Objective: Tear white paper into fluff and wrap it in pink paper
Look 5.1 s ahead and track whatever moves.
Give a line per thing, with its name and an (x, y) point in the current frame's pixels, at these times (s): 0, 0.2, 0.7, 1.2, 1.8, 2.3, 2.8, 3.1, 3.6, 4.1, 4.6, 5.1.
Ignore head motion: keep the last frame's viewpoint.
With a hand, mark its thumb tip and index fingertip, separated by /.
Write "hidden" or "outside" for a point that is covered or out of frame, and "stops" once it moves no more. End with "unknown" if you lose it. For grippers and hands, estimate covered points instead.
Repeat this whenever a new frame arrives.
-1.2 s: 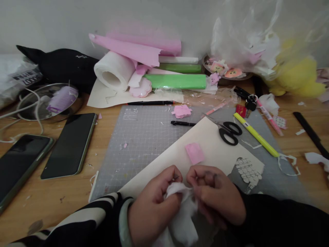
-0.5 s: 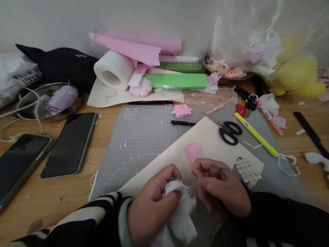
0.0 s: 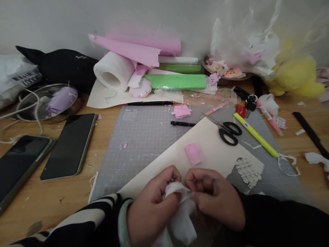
right hand: (193, 199)/(192, 195) (192, 196)/(191, 191) (193, 185)/(196, 185) (194, 193)/(196, 191) (194, 190)/(193, 185) (198, 175)/(199, 174) (194, 185)/(196, 184) (194, 185)/(196, 181) (194, 185)/(196, 180) (195, 182)/(198, 182) (191, 194)/(192, 190) (194, 189)/(195, 185)

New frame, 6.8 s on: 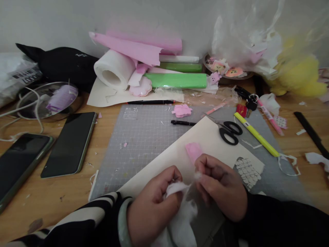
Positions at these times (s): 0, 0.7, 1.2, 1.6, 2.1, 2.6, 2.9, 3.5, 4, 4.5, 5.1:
white tissue sheet: (182, 216) (181, 217) (182, 217) (180, 218) (180, 209) (180, 210) (181, 211) (179, 208) stops
left hand: (184, 192)/(180, 193) (183, 194)/(182, 194) (184, 192)/(180, 194) (183, 192)/(180, 193) (177, 182)/(177, 185) (179, 183)/(179, 188) stops
right hand: (195, 185)/(198, 183) (194, 193)/(195, 189) (198, 189)/(199, 187) (198, 201)/(195, 201) (204, 194)/(204, 198) (207, 186)/(206, 180) (198, 193)/(200, 194) (200, 186)/(203, 189) (206, 190)/(202, 183) (198, 197)/(197, 190) (206, 184)/(208, 184)

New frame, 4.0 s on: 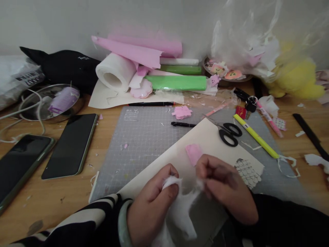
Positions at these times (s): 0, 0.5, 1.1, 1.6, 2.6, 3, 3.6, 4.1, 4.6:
right hand: (206, 190)/(203, 184) (198, 198)/(197, 191) (206, 185)/(208, 185) (199, 196)/(194, 185) (198, 186)/(197, 183) (196, 199)/(193, 194) (194, 204)/(191, 198) (198, 196)/(197, 192) (198, 192)/(201, 192)

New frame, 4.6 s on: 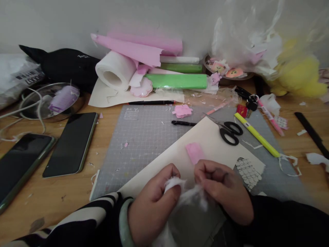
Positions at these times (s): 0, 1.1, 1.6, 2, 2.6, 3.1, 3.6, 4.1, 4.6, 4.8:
right hand: (199, 191)/(202, 191) (197, 196)/(196, 192) (196, 196)/(195, 190) (194, 203)/(193, 197) (198, 198)/(194, 194) (201, 197)/(197, 192) (203, 191)/(200, 190) (200, 195)/(199, 192) (200, 198)/(196, 191) (198, 190)/(199, 189)

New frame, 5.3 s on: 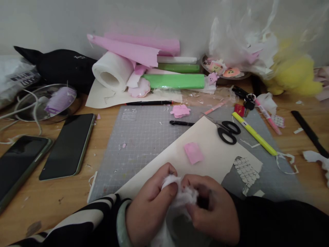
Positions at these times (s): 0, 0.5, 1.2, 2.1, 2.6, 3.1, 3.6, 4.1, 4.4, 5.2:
right hand: (192, 202)/(190, 196) (195, 192)/(195, 189) (195, 201)/(190, 192) (194, 202)/(191, 197) (195, 199)/(192, 191) (195, 190)/(198, 187) (196, 193)/(198, 191) (197, 195)/(195, 190) (198, 198)/(196, 194) (198, 186)/(198, 184)

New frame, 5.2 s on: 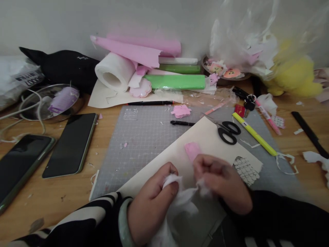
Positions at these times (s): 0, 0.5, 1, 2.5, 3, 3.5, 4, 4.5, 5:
white tissue sheet: (177, 204) (177, 204) (177, 206) (175, 207) (179, 219) (174, 207) (173, 194) (174, 198) (173, 195)
small pink paper pouch: (193, 151) (193, 151) (193, 151) (193, 151) (193, 151) (192, 150) (187, 181) (190, 184) (183, 185)
tuft of white fluff: (204, 187) (201, 180) (201, 166) (210, 162) (223, 147) (215, 154) (206, 162) (197, 170) (188, 182)
left hand: (178, 181)/(177, 184) (177, 181)/(179, 184) (178, 181)/(177, 184) (179, 184)/(177, 187) (176, 180)/(172, 207) (167, 213)/(181, 203) (181, 189)/(188, 179) (185, 184)/(190, 186) (176, 190)/(184, 187)
right hand: (198, 186)/(198, 183) (196, 193)/(193, 192) (205, 168)/(205, 166) (203, 162)/(210, 172) (219, 142)/(224, 161) (189, 161)/(191, 163) (185, 167)/(189, 172) (199, 163)/(192, 163) (198, 184)/(193, 192)

